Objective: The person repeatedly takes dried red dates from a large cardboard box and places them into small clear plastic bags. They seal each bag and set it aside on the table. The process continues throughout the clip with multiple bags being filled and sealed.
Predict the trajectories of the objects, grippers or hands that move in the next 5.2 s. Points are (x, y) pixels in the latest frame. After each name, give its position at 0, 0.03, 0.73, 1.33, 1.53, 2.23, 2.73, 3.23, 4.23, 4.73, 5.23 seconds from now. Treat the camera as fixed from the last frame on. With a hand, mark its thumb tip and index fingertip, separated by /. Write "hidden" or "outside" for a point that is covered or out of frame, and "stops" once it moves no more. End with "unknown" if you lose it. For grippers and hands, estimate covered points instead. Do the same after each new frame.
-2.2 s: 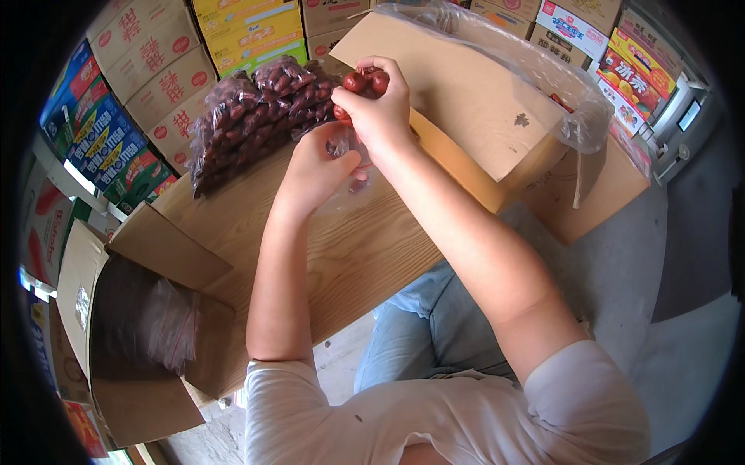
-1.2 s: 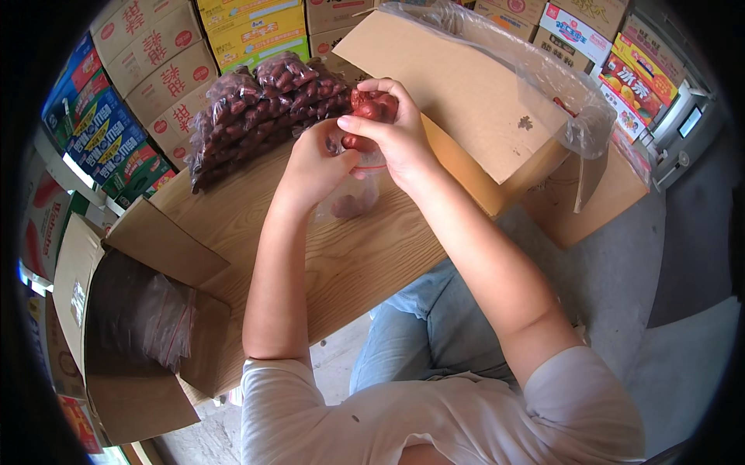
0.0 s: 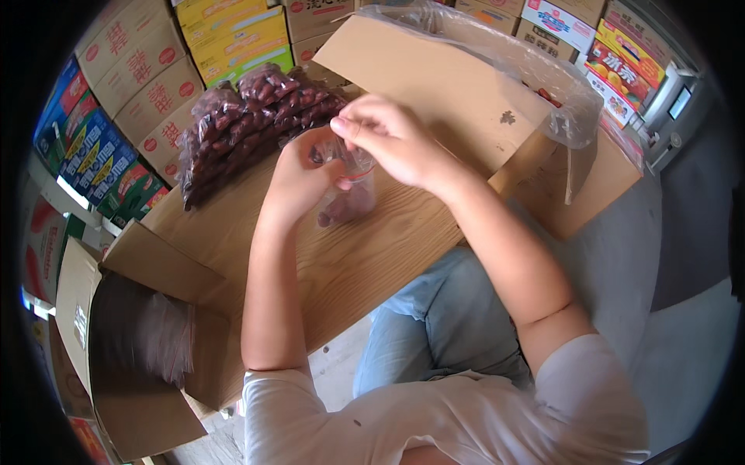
left hand: (337, 162)/(340, 134) (334, 164)/(337, 135) (316, 181)/(331, 146) (318, 179)/(326, 147) (312, 183)/(325, 147) (317, 182)/(330, 145) (316, 182)/(331, 146) (318, 181)/(332, 144) stops
right hand: (340, 120)/(351, 134) (347, 114)/(354, 122) (505, 93)/(507, 96) (506, 98)/(517, 104) (508, 101)/(520, 110) (510, 102)/(520, 112) (507, 96)/(514, 102) (525, 110)/(498, 98) (520, 120)/(497, 92) (515, 115)/(498, 96) (501, 89)/(501, 95)

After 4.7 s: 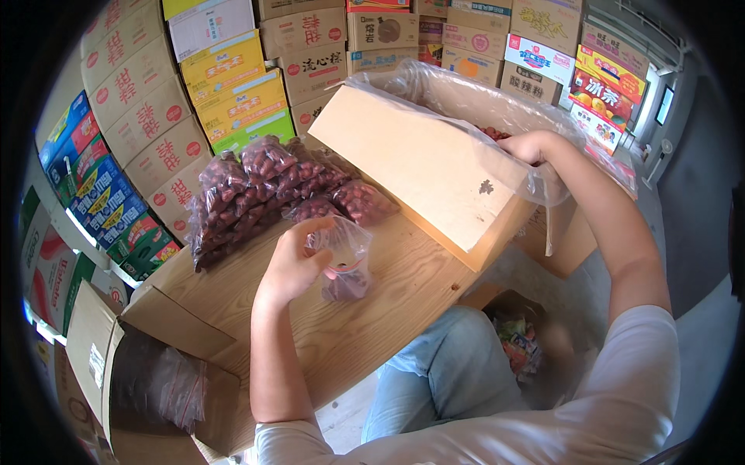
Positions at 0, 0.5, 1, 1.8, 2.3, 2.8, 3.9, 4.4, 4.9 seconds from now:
handful of red dates: hidden hidden hidden (519, 106) (343, 188) (335, 197) (358, 230) hidden hidden
left hand: (320, 257)/(330, 225) (321, 255)/(330, 223) (320, 256)/(329, 225) (325, 254)/(333, 220) (336, 241)/(333, 213) (336, 236)/(335, 212) (339, 241)/(337, 215) (339, 250)/(339, 216) (331, 255)/(338, 220)
right hand: (500, 173)/(484, 154) (485, 149)/(487, 153) (480, 143)/(479, 150) (500, 83)/(501, 81) (317, 181)/(331, 159) (315, 202)/(324, 172) (330, 200)/(318, 217) (471, 56)/(457, 63) (457, 140)/(449, 143)

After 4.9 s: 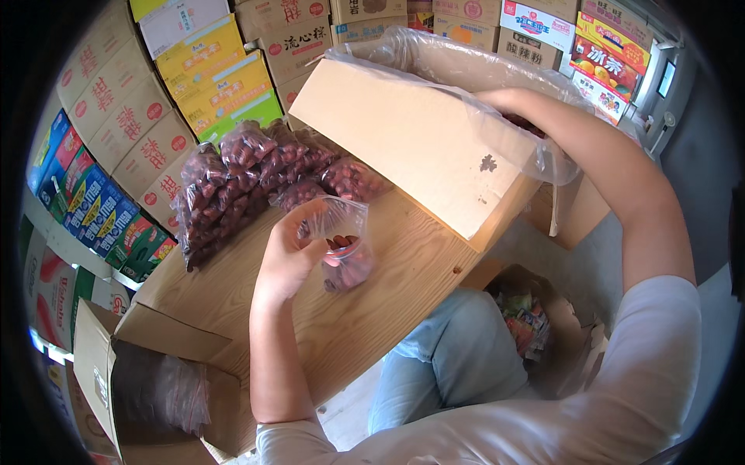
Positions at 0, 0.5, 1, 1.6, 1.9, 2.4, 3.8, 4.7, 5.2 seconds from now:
small clear zip bag: (345, 245) (343, 245) (344, 244) (343, 245) (344, 246) (345, 245) (346, 246) (332, 253) (329, 250)
handful of red dates: hidden hidden hidden hidden hidden hidden (499, 46) (306, 180) (318, 191)
left hand: (319, 246)/(325, 205) (318, 246)/(323, 205) (321, 245)/(324, 205) (319, 245)/(322, 205) (320, 245)/(326, 205) (321, 244)/(325, 204) (323, 245)/(327, 207) (320, 227)/(315, 195) (316, 227)/(316, 195)
right hand: (454, 109)/(446, 112) (462, 121)/(460, 124) (469, 120)/(469, 123) (480, 117)/(482, 121) (510, 136)/(478, 117) (505, 142)/(480, 124) (472, 26)/(471, 34) (292, 195)/(298, 164) (307, 189)/(303, 176)

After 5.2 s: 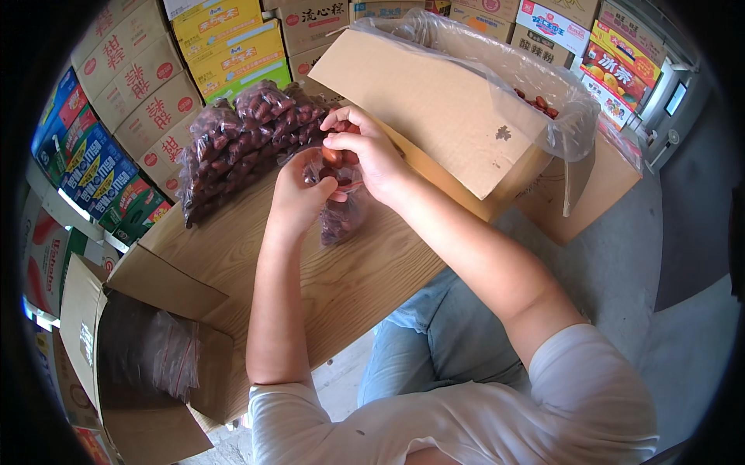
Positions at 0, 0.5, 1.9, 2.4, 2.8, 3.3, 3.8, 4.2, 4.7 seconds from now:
small clear zip bag: (341, 205) (343, 198) (336, 206) (365, 207) stops
left hand: (331, 181)/(333, 151) (320, 183)/(323, 150) (293, 190)/(305, 177) (315, 196)/(334, 184) (321, 194)/(338, 175) (323, 197)/(336, 177) (319, 196)/(335, 177) (321, 196)/(337, 177) (329, 199)/(337, 177)
right hand: (329, 140)/(326, 129) (354, 144)/(342, 140) (371, 167)/(374, 167) (398, 166)/(397, 158) (487, 72)/(484, 73) (489, 97)/(492, 102) (492, 95)/(498, 103) (489, 94)/(495, 99) (495, 61)/(500, 66)

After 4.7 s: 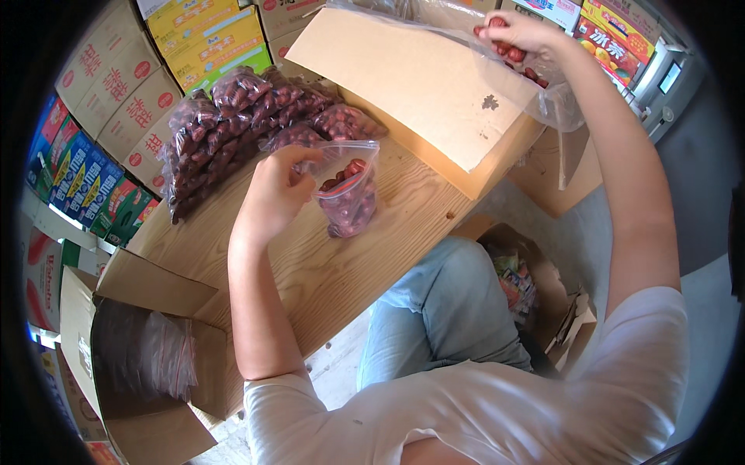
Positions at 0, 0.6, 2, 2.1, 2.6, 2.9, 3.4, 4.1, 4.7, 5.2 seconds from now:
small clear zip bag: (347, 189) (344, 191) (300, 199) (283, 197) (263, 193) (258, 189) (270, 184) (263, 185) (266, 179) (269, 178)
handful of red dates: (503, 41) (329, 119) hidden hidden hidden hidden hidden hidden hidden hidden
left hand: (309, 182)/(316, 158) (316, 179)/(318, 155) (252, 192)/(249, 154) (236, 194)/(224, 163) (299, 226)/(257, 194) (291, 225)/(252, 199) (307, 230)/(285, 209) (293, 224)/(268, 201) (280, 222)/(259, 200) (278, 221)/(268, 197)
right hand: (478, 31)/(484, 36) (309, 117)/(319, 112) (318, 150)/(317, 152) (295, 147)/(293, 149) (276, 164)/(277, 140) (275, 223)/(257, 170) (278, 213)/(265, 171) (276, 220)/(263, 177) (275, 212)/(265, 166) (277, 210)/(266, 163)

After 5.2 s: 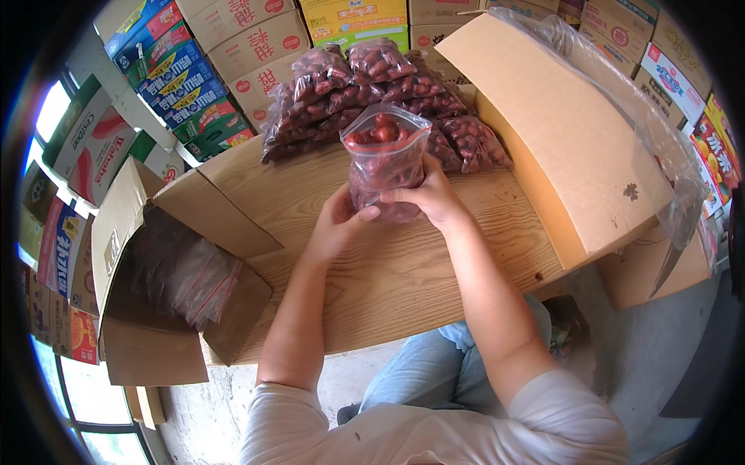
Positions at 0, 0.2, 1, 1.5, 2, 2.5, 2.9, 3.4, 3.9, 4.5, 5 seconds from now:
small clear zip bag: (385, 164) (375, 173) (383, 171) (388, 169) (393, 165) (395, 164) (381, 172) (378, 180) (374, 187) (378, 205) (366, 198)
left hand: (378, 210)/(375, 181) (384, 217)/(371, 180) (381, 215)/(370, 178) (380, 214)/(368, 176) (372, 207)/(369, 180) (377, 206)/(363, 183) (384, 222)/(375, 200) (387, 220)/(371, 185) (388, 214)/(363, 175) (396, 226)/(367, 165) (390, 226)/(349, 158)
right hand: (383, 200)/(387, 147) (377, 215)/(377, 157) (383, 202)/(388, 149) (386, 201)/(389, 151) (388, 191)/(394, 147) (389, 193)/(394, 149) (378, 208)/(380, 156) (380, 209)/(379, 156) (402, 167)/(400, 135) (414, 169)/(417, 165) (413, 167)/(416, 161)

